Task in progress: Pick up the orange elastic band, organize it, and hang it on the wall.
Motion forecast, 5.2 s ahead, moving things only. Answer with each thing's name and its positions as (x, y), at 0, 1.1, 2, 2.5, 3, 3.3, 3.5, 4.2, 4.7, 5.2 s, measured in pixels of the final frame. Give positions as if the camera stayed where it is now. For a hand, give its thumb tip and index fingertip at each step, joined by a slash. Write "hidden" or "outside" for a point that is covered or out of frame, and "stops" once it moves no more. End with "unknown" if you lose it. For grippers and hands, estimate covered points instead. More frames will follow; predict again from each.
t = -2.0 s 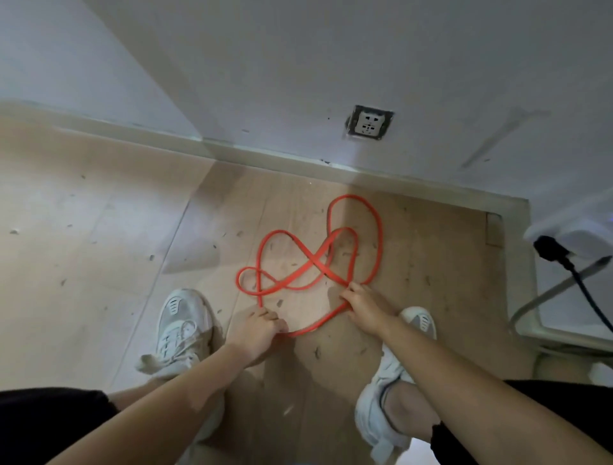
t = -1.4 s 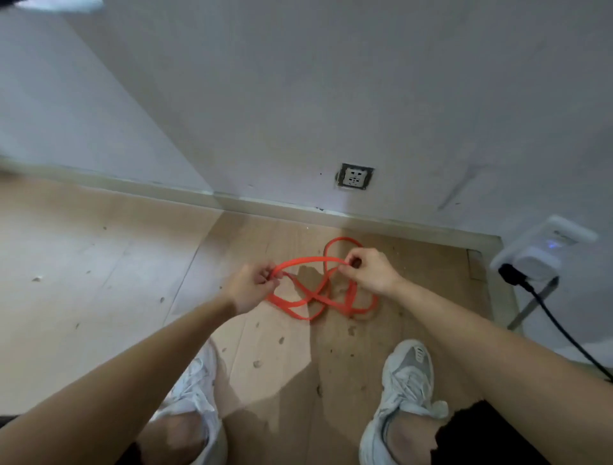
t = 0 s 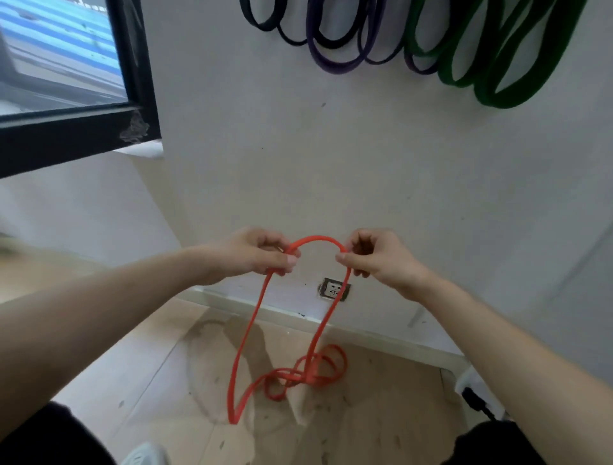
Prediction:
orange elastic band: (312, 345) (280, 329) (325, 294) (328, 308) (319, 311) (328, 290) (348, 287) (331, 293) (325, 259) (321, 232)
left hand: (297, 264)/(297, 259) (293, 247)/(299, 238) (238, 210)/(245, 204) (300, 266)/(306, 245) (306, 241)/(312, 239) (268, 188)/(275, 184) (254, 212)/(261, 210) (312, 243)/(317, 237) (270, 176)/(274, 167) (253, 243)/(254, 236)
right hand: (337, 259)/(345, 257) (301, 258)/(306, 260) (319, 259)/(317, 277) (327, 239)/(323, 260) (321, 246)/(320, 268) (327, 255)/(322, 280) (337, 248)/(337, 271) (330, 239)/(325, 264) (329, 260)/(325, 288) (361, 230)/(364, 251)

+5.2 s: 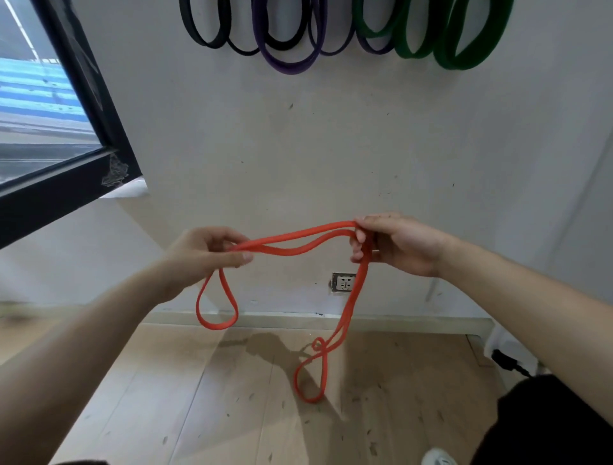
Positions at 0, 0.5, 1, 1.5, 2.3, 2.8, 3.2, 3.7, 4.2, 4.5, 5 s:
orange elastic band: (316, 232) (337, 229) (331, 235) (322, 234) (328, 222) (312, 225) (317, 213) (323, 219) (291, 206) (305, 220) (304, 294)
left hand: (252, 257)/(252, 250) (311, 277)/(317, 264) (325, 244)/(327, 238) (285, 209)/(291, 200) (319, 221)/(322, 214) (268, 194)/(271, 187) (298, 239)/(294, 230) (318, 221)/(323, 219) (263, 204)/(270, 203) (298, 244)/(294, 232) (324, 237)/(326, 235)
right hand: (354, 221)/(362, 240) (339, 221)/(346, 241) (340, 228)/(350, 252) (341, 246)/(337, 270) (333, 219)/(330, 243) (345, 243)/(348, 267) (345, 208)/(352, 232) (335, 226)/(343, 253) (350, 240)/(358, 257) (350, 215)/(360, 233) (334, 230)/(339, 252)

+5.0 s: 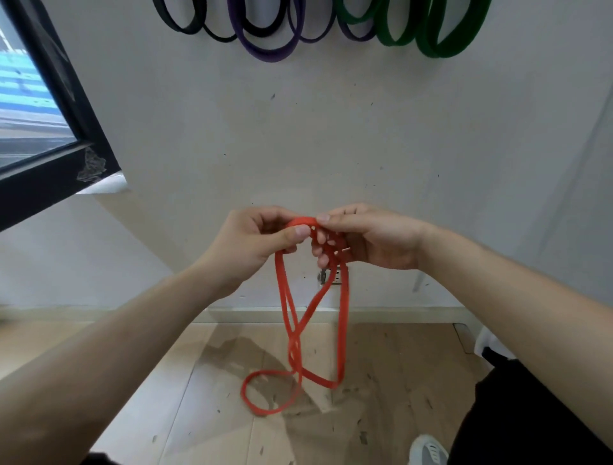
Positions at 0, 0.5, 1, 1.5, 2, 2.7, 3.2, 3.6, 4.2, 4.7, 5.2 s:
orange elastic band: (287, 288) (261, 196) (261, 278) (274, 308) (247, 293) (293, 315) (257, 312) (263, 304) (231, 299) (231, 299) (258, 325)
left hand: (306, 230)/(309, 227) (244, 191)/(248, 188) (294, 260)/(291, 246) (300, 237)/(305, 232) (251, 214)/(256, 211) (297, 242)/(302, 236) (272, 223)/(275, 217) (237, 204)/(240, 201) (227, 200)/(228, 199) (230, 200)/(231, 201) (277, 226)/(278, 219)
right hand: (316, 222)/(322, 244) (326, 239)/(337, 260) (324, 218)/(334, 236) (308, 237)/(316, 258) (327, 243)/(334, 260) (310, 237)/(312, 256) (329, 249)/(325, 267) (349, 252)/(334, 253) (344, 217)/(338, 209) (349, 217)/(346, 203) (310, 234)/(304, 216)

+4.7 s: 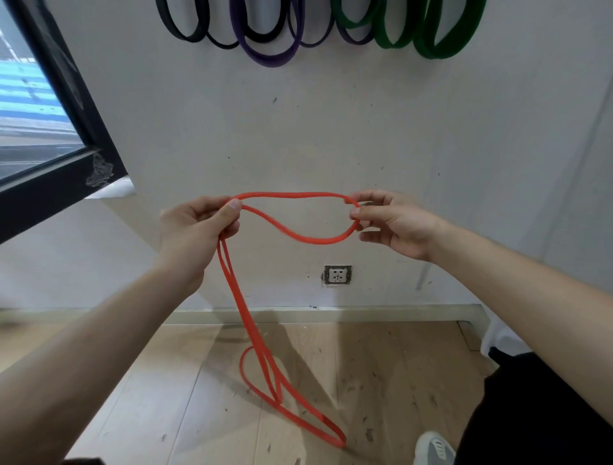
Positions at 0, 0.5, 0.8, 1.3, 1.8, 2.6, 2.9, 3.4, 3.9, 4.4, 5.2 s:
orange elastic band: (238, 297) (264, 321) (296, 317) (301, 296) (282, 270) (287, 299) (301, 235) (304, 192) (314, 197) (308, 192) (315, 242)
left hand: (235, 201)/(236, 202) (281, 225)/(282, 219) (286, 230)/(288, 222) (312, 279)/(310, 276) (277, 236)/(282, 233) (298, 229)/(300, 215) (308, 260)/(307, 254) (281, 209)/(287, 203) (313, 206)/(313, 195) (307, 234)/(308, 224) (351, 261)/(335, 233)
right hand: (351, 216)/(347, 202) (313, 233)/(307, 216) (300, 235)/(298, 236) (352, 162)/(348, 168) (381, 217)/(381, 214) (307, 222)/(304, 227) (332, 167)/(330, 173) (359, 229)/(355, 225) (321, 209)/(317, 204) (322, 202)/(318, 198) (338, 188)/(332, 184)

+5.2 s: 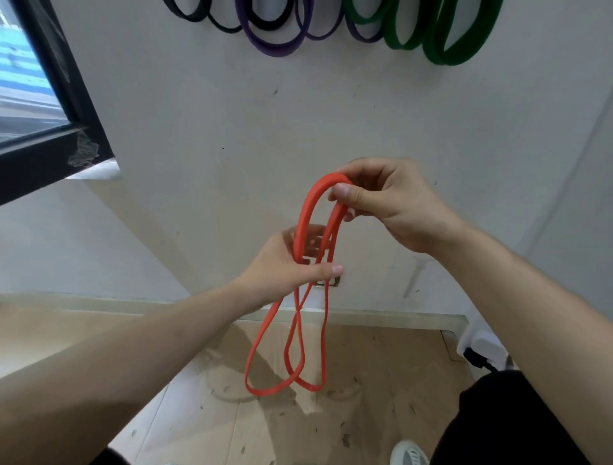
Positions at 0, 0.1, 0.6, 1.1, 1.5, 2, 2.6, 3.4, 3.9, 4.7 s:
orange elastic band: (306, 244) (307, 256) (335, 261) (315, 246) (305, 236) (301, 238) (320, 202) (390, 103) outside outside
left hand: (342, 267)/(328, 236) (341, 271)/(332, 249) (338, 282)/(338, 280) (317, 270)/(315, 260) (313, 250)/(317, 245) (302, 252)/(307, 243) (292, 255)/(295, 242) (363, 123)/(359, 121) outside outside
right hand: (335, 190)/(329, 185) (345, 179)/(336, 175) (396, 151)/(393, 151) (430, 191)/(429, 185) (394, 254)/(380, 231) (307, 257)/(312, 250) (352, 204)/(350, 204) (406, 154)/(401, 150) outside outside

